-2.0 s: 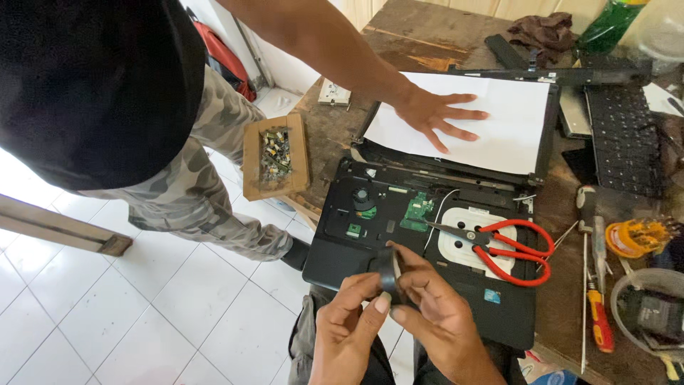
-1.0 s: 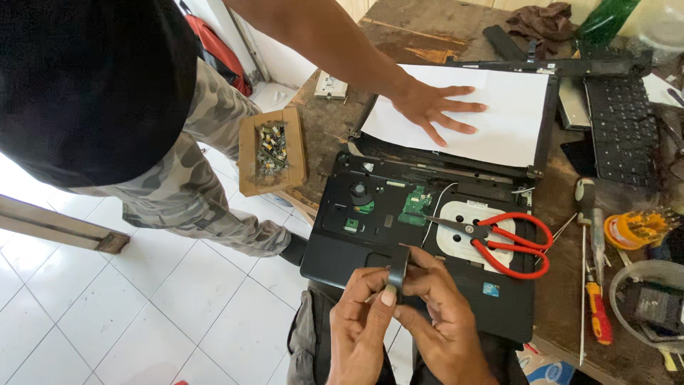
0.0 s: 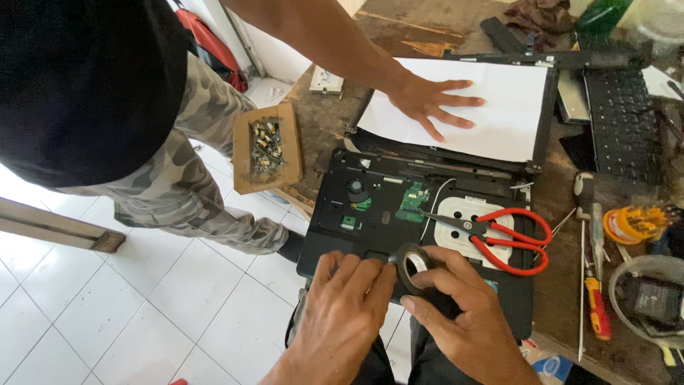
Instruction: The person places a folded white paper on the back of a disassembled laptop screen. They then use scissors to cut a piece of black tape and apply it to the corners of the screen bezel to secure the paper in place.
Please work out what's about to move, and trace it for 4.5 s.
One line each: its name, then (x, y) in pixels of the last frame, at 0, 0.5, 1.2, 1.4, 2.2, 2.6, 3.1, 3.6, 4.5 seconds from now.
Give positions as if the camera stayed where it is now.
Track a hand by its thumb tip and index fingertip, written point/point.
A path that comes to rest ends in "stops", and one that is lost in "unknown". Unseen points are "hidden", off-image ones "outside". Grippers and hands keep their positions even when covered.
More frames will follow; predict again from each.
left hand: (382, 291)/(390, 270) (384, 286)/(384, 297) (375, 286)/(392, 279) (376, 287)/(382, 290) (371, 285)/(365, 294) (387, 284)/(397, 272) (386, 281)/(392, 282) (385, 278)/(384, 282) (411, 269)/(410, 272)
right hand: (409, 306)/(412, 293) (410, 311)/(416, 300) (415, 306)/(419, 294) (410, 309)/(416, 296) (412, 317)/(415, 306) (421, 304)/(425, 291) (414, 304)/(422, 292) (412, 305)/(415, 293) (423, 302)/(421, 292)

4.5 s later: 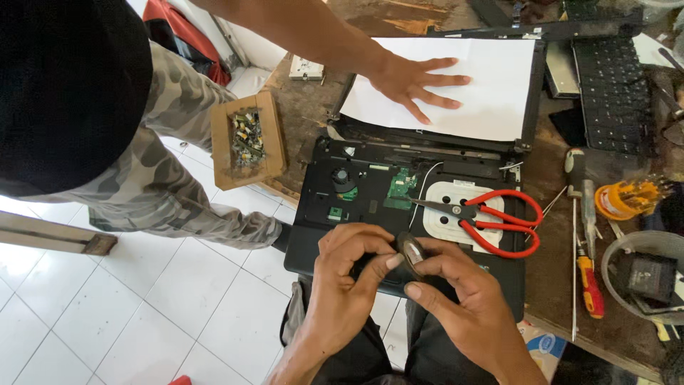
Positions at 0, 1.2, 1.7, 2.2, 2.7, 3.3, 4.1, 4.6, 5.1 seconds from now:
black tape roll: (411, 255) (390, 226) (400, 215) (405, 200) (405, 201) (414, 206) (384, 190) stops
red-handled scissors: (481, 217) (481, 217) (479, 215) (523, 216) (482, 204) (479, 200) (435, 211) (388, 215) (390, 212)
small piece of black tape: hidden hidden hidden hidden hidden hidden (292, 85) (264, 87) hidden
left hand: (396, 260)/(395, 263) (364, 156)/(359, 167) (405, 167)/(397, 178) (413, 166)/(401, 174) (409, 168)/(406, 182) (418, 170)/(413, 181) (272, 100)/(315, 109) (250, 102)/(295, 105) (257, 110)/(295, 106)
right hand: (411, 292)/(409, 282) (393, 266)/(394, 246) (502, 247)/(480, 215) (520, 246)/(516, 191) (472, 239)/(467, 187) (484, 220)/(475, 191) (419, 224)/(423, 187) (393, 231)/(373, 203) (396, 229)/(375, 200)

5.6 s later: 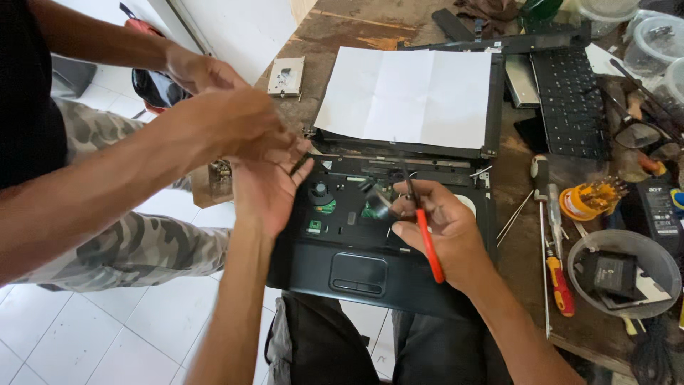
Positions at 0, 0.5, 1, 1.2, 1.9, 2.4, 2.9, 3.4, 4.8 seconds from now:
black tape roll: (381, 202) (381, 210) (375, 219) (374, 226) (384, 229) (381, 240) stops
red-handled scissors: (421, 222) (420, 232) (400, 233) (400, 237) (441, 245) (437, 240) (442, 232) (416, 221) (416, 221)
small piece of black tape: hidden hidden hidden hidden hidden hidden (368, 178) (395, 180) (495, 135)
left hand: (245, 141)/(280, 135) (362, 200)/(363, 200) (358, 195)/(359, 193) (352, 192)/(354, 192) (378, 212)/(380, 212) (387, 218)/(393, 215) (368, 191)/(369, 182) (393, 196)/(397, 182) (450, 184)/(466, 176)
right hand: (397, 234)/(400, 192) (394, 244)/(399, 205) (386, 250)/(385, 214) (388, 251)/(380, 218) (433, 268)/(433, 235) (442, 254)/(431, 232) (431, 253)/(435, 223) (433, 190)/(423, 198) (493, 140)/(498, 143)

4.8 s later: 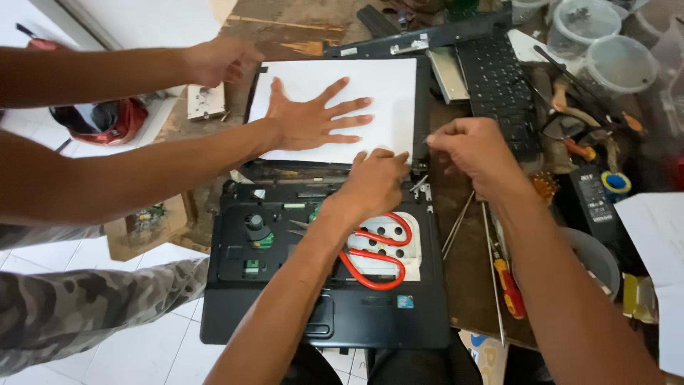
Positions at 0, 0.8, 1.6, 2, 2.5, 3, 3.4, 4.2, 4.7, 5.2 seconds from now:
black tape roll: (317, 275) (317, 275) (317, 275) (317, 275) (315, 283) (398, 263) (421, 255) (467, 239) stops
laptop screen covered with white paper: (335, 112) (335, 112) (335, 112) (335, 112) (335, 112) (335, 112) (335, 112) (331, 119) (322, 103) (315, 97)
small piece of black tape: (426, 141) (408, 153) stops
left hand: (393, 193)/(409, 181) (391, 191)/(406, 172) (395, 176)/(405, 141) (282, 270)/(282, 233) (311, 316)/(308, 293) (272, 291)/(273, 267) (229, 183)/(225, 168) (248, 156)/(241, 133) (241, 162)/(234, 131) (226, 166)/(204, 134)
right hand: (427, 144)/(434, 145) (414, 158)/(422, 158) (428, 147)/(433, 151) (378, 279)/(362, 245) (327, 290)/(305, 269) (402, 260)/(398, 241) (457, 205)/(460, 187) (435, 154)/(436, 135) (427, 152)/(424, 128) (434, 146)/(436, 123)

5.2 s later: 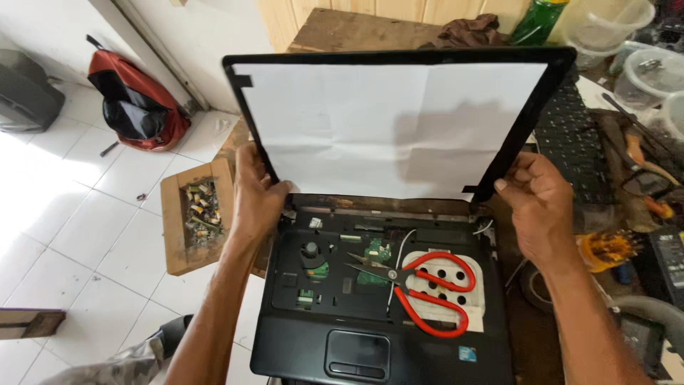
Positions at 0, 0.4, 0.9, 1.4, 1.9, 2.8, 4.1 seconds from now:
laptop screen covered with white paper: (387, 130) (382, 139) (382, 138) (370, 134) (385, 133) (398, 134) (395, 137)
left hand: (289, 188)/(272, 157) (288, 193)/(267, 161) (288, 198)/(268, 172) (285, 204)/(252, 171) (274, 207)/(265, 171) (273, 218)/(269, 196) (278, 220)/(273, 206)
right hand: (498, 186)/(503, 164) (494, 194)/(504, 167) (486, 194)/(491, 172) (479, 182)/(482, 160) (488, 187)/(491, 163) (493, 184)/(502, 172) (492, 163)/(495, 169)

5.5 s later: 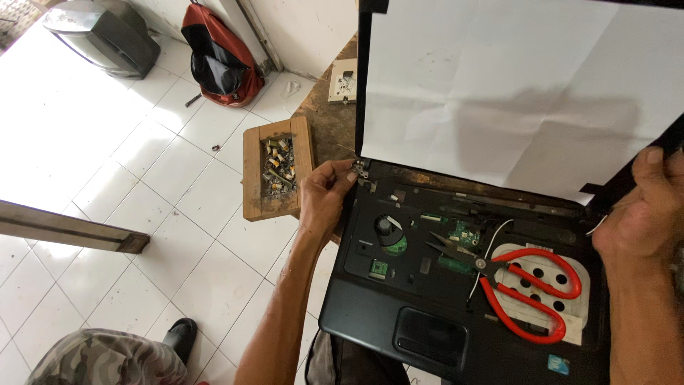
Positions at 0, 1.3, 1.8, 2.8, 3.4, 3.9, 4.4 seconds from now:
left hand: (355, 179)/(356, 171) (368, 184)/(361, 162) (371, 184)/(361, 166) (397, 224)/(403, 200) (388, 220)/(398, 200) (397, 223)/(393, 198) (394, 254)/(394, 228)
right hand: (643, 154)/(653, 151) (647, 152)/(655, 134) (641, 154)/(652, 125) (641, 150)/(638, 152) (638, 148)/(639, 147) (643, 147)/(643, 135) (633, 151)/(638, 169)

